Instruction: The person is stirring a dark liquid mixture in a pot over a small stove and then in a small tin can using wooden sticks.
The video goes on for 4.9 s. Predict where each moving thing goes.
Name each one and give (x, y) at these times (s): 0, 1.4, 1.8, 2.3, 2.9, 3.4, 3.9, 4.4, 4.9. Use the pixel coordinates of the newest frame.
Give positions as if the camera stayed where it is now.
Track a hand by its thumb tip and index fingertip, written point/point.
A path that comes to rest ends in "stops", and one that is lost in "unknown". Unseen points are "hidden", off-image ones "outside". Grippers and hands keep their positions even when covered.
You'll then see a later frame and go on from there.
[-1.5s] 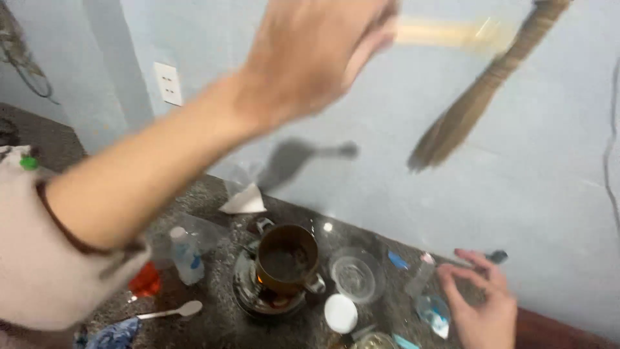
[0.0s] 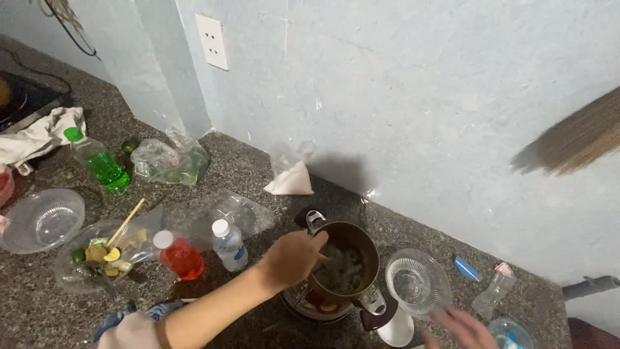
wooden chopstick: (323, 257) (311, 260) (304, 282) (302, 270) (320, 275) (314, 268) (310, 261) (316, 269) (317, 267)
wooden chopstick: (323, 259) (367, 254) (359, 255) (353, 253) (345, 250) (339, 248) (353, 242) (336, 250) (348, 235)
left hand: (311, 251)/(318, 244) (290, 272)/(283, 276) (280, 293)/(282, 297) (270, 288)/(279, 288) (311, 293)/(305, 296) (305, 288)/(297, 299) (303, 278)/(295, 289) (314, 288)/(303, 300) (312, 284)/(303, 295)
right hand: (412, 319)/(417, 303) (368, 252)/(374, 255) (366, 246)/(371, 252) (362, 244)/(367, 248) (348, 241)/(351, 253) (341, 239)/(347, 250) (362, 230)/(368, 238) (340, 234)/(346, 246) (359, 221)/(362, 231)

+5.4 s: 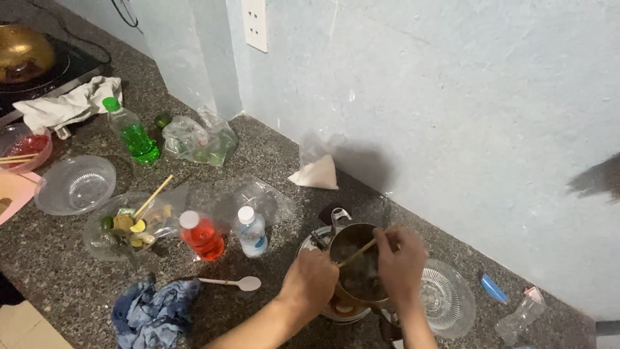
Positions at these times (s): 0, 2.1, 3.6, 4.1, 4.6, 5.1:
wooden chopstick: (366, 246) hidden (345, 256) (341, 261) (342, 259) (346, 264)
left hand: (335, 274)/(324, 288) (322, 256)/(323, 254) (331, 240)/(332, 251) (315, 246)/(324, 259) (318, 244)/(331, 256) (327, 247)/(330, 265)

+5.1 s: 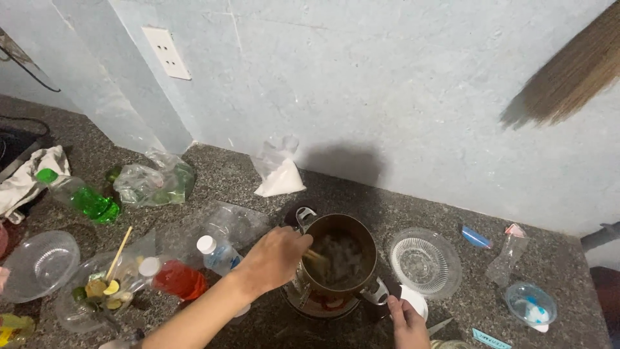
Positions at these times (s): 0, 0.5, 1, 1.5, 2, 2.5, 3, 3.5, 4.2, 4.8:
wooden chopstick: (313, 255) (313, 254) (307, 250) (309, 254) (306, 253) (304, 251) (305, 254) (307, 250) (306, 241) (302, 237)
wooden chopstick: (312, 257) (312, 256) (305, 254) (308, 258) (329, 253) (351, 248) (332, 255) (337, 256) (349, 249) (341, 245)
left hand: (291, 247)/(294, 263) (297, 246)/(293, 264) (287, 246)/(292, 262) (284, 254)/(294, 261) (305, 246)/(318, 228) (283, 255)/(290, 243) (282, 254)/(291, 248) (289, 251)/(292, 246) (285, 249)/(298, 238) (279, 240)/(285, 235)
right hand: (392, 294)/(397, 318) (392, 297)/(394, 318) (393, 296)/(402, 320) (386, 290)/(408, 284) (308, 248)/(311, 252) (353, 251)/(351, 249) (335, 254)/(337, 262) (338, 255)/(341, 263) (344, 247)/(344, 252) (337, 243)/(338, 250)

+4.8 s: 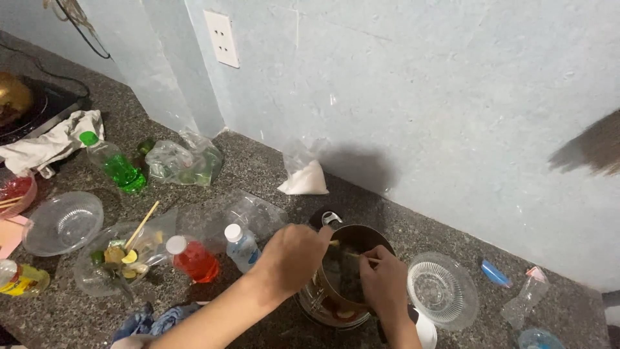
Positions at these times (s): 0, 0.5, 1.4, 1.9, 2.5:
wooden chopstick: (333, 243) (338, 245) hidden hidden (338, 261)
wooden chopstick: (366, 258) (371, 258) hidden hidden (337, 263)
left hand: (311, 243)/(317, 239) (310, 246)/(323, 237) (344, 261)/(333, 267) (320, 271)/(314, 271) (323, 249)/(326, 250)
right hand: (363, 255)/(362, 262) (368, 256)/(369, 260) (352, 269)/(339, 263) (418, 302)/(430, 311) (411, 308)/(407, 316)

